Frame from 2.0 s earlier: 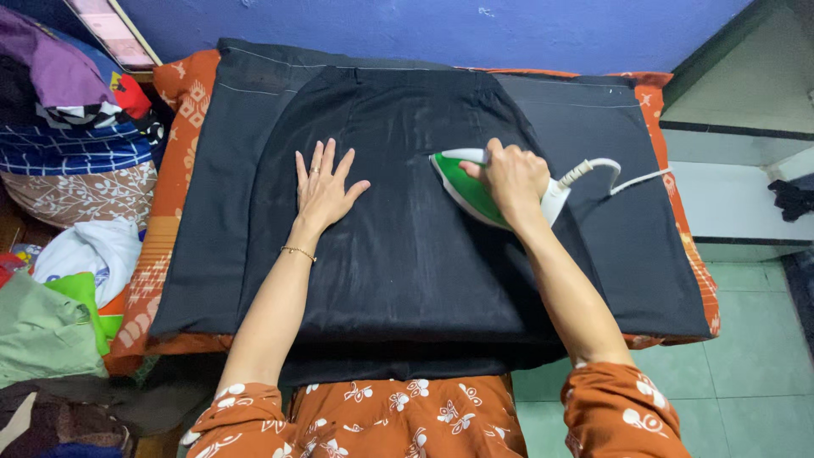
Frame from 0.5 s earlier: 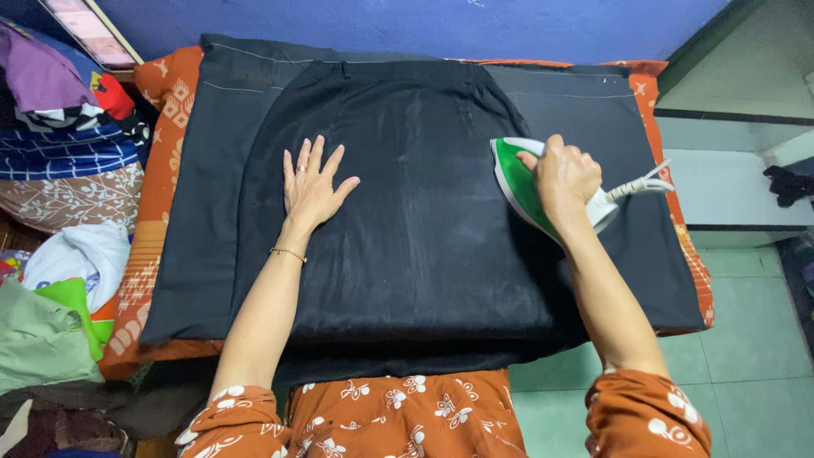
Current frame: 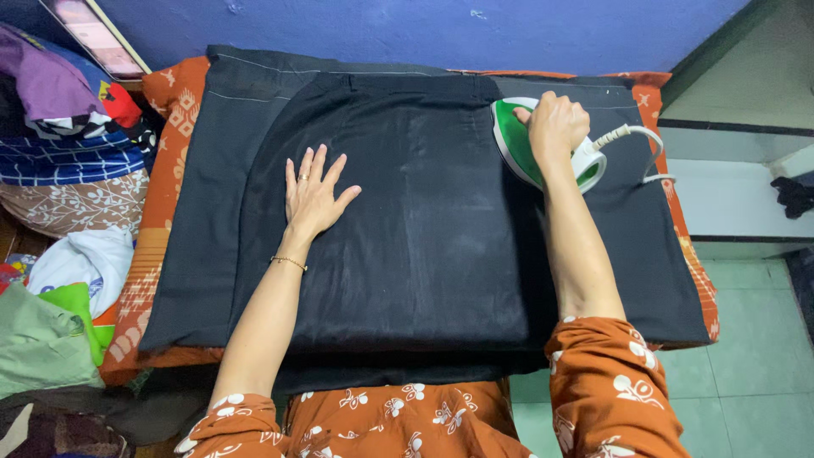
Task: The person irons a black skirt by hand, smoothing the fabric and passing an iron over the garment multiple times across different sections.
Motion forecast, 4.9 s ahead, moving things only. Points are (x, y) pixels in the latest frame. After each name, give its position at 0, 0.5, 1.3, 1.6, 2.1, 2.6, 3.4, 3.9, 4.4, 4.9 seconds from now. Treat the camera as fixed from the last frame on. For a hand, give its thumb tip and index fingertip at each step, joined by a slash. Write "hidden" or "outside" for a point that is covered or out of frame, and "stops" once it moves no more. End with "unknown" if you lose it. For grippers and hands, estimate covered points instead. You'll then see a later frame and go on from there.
green and white iron: (546, 144) (552, 179) (527, 288) (559, 259) (521, 191) (469, 129) (505, 192) (434, 193) (436, 258) (505, 281)
left hand: (358, 190)/(342, 156) (358, 187)/(343, 154) (357, 188)/(343, 157) (354, 188)/(340, 155) (334, 205)/(317, 171) stops
right hand: (514, 113)/(548, 114) (514, 157)/(550, 151) (484, 282)/(524, 268) (519, 235)/(565, 238) (482, 175)/(517, 165) (433, 110)/(466, 100) (463, 177)/(498, 167) (391, 181)/(421, 165) (394, 262)/(426, 236) (462, 270)/(504, 264)

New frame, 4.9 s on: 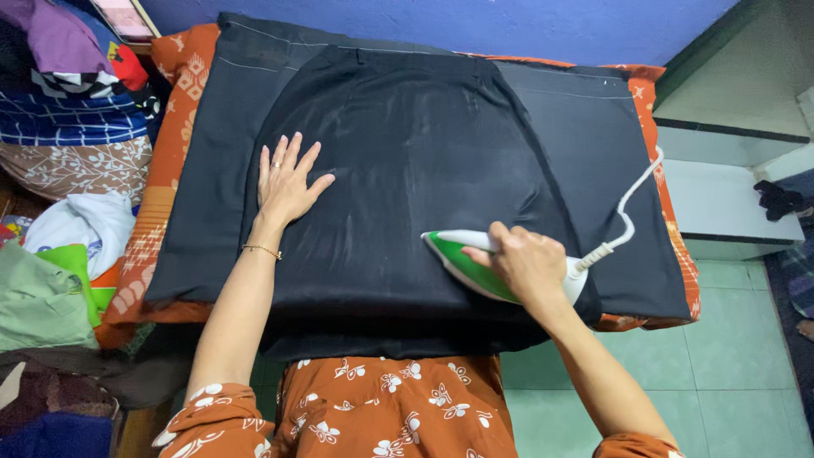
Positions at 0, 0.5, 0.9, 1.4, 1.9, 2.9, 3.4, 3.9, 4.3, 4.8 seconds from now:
green and white iron: (505, 265) (534, 198) (515, 131) (482, 108) (533, 156) (473, 240) (394, 176) (364, 100) (349, 144) (349, 113)
left hand: (332, 177)/(317, 144) (333, 179)/(318, 144) (333, 176)/(316, 144) (332, 177)/(317, 143) (334, 176)/(319, 142) (330, 176)/(314, 142) (267, 155)/(244, 129) (271, 154)/(253, 138) (261, 154)/(244, 144) (258, 157)/(241, 155)
right hand: (463, 251)/(505, 248) (496, 177)/(536, 175) (480, 110)/(515, 104) (448, 86)/(483, 78) (498, 134)/(532, 125) (431, 235)/(466, 215) (350, 166)/(381, 144) (323, 81)/(355, 70) (309, 140)/(334, 113) (307, 97)/(340, 88)

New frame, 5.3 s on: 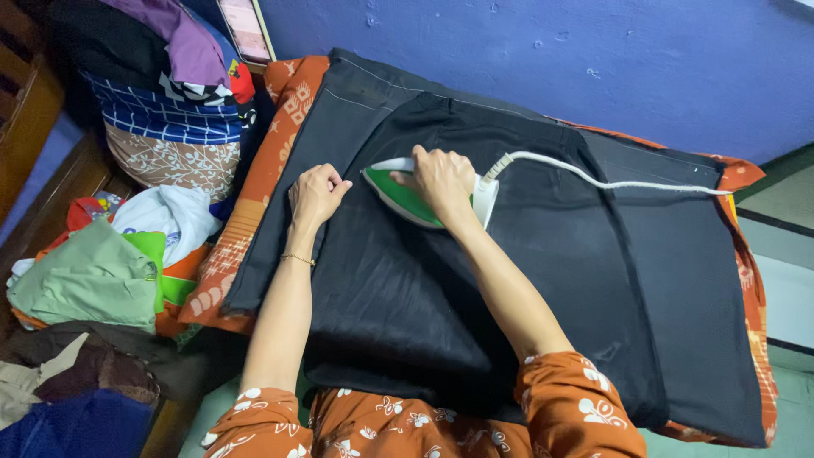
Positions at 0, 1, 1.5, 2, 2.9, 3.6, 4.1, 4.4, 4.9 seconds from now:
green and white iron: (429, 191) (449, 173) (430, 201) (413, 260) (399, 237) (401, 231) (424, 288) (446, 241) (459, 165)
left hand: (348, 182)/(335, 185) (345, 180)/(337, 181) (340, 177)/(339, 175) (349, 190)/(339, 186) (349, 184)/(340, 182) (343, 175)/(339, 175) (360, 175)/(341, 177) (358, 177)/(341, 181) (371, 192)/(372, 168)
right hand: (391, 175)/(422, 164) (411, 159)/(439, 145) (391, 184)/(423, 175) (370, 258)/(398, 233) (354, 226)/(387, 215) (359, 215)/(391, 208) (385, 282)/(413, 262) (408, 226)/(440, 216) (424, 148)/(455, 140)

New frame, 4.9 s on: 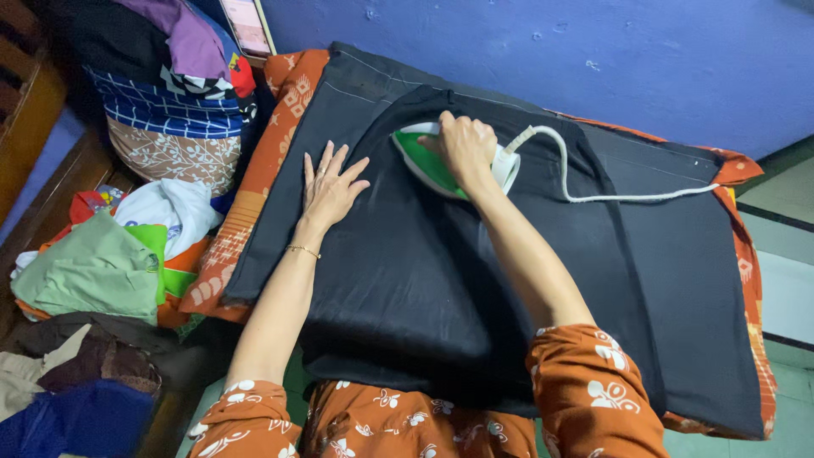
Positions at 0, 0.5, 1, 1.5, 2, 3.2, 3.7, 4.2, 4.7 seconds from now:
green and white iron: (454, 158) (463, 138) (459, 138) (452, 140) (446, 148) (407, 225) (398, 245) (390, 258) (388, 259)
left hand: (367, 185)/(368, 161) (377, 198)/(363, 155) (377, 200)/(359, 154) (378, 201)/(356, 152) (352, 173)/(343, 163) (341, 172)/(337, 177) stops
right hand: (419, 140)/(450, 133) (428, 126)/(455, 111) (425, 138)/(452, 113) (417, 142)/(442, 118) (408, 131)/(438, 119) (365, 215)/(398, 199) (358, 241)/(388, 221) (350, 264)/(377, 238) (344, 264)/(374, 239)

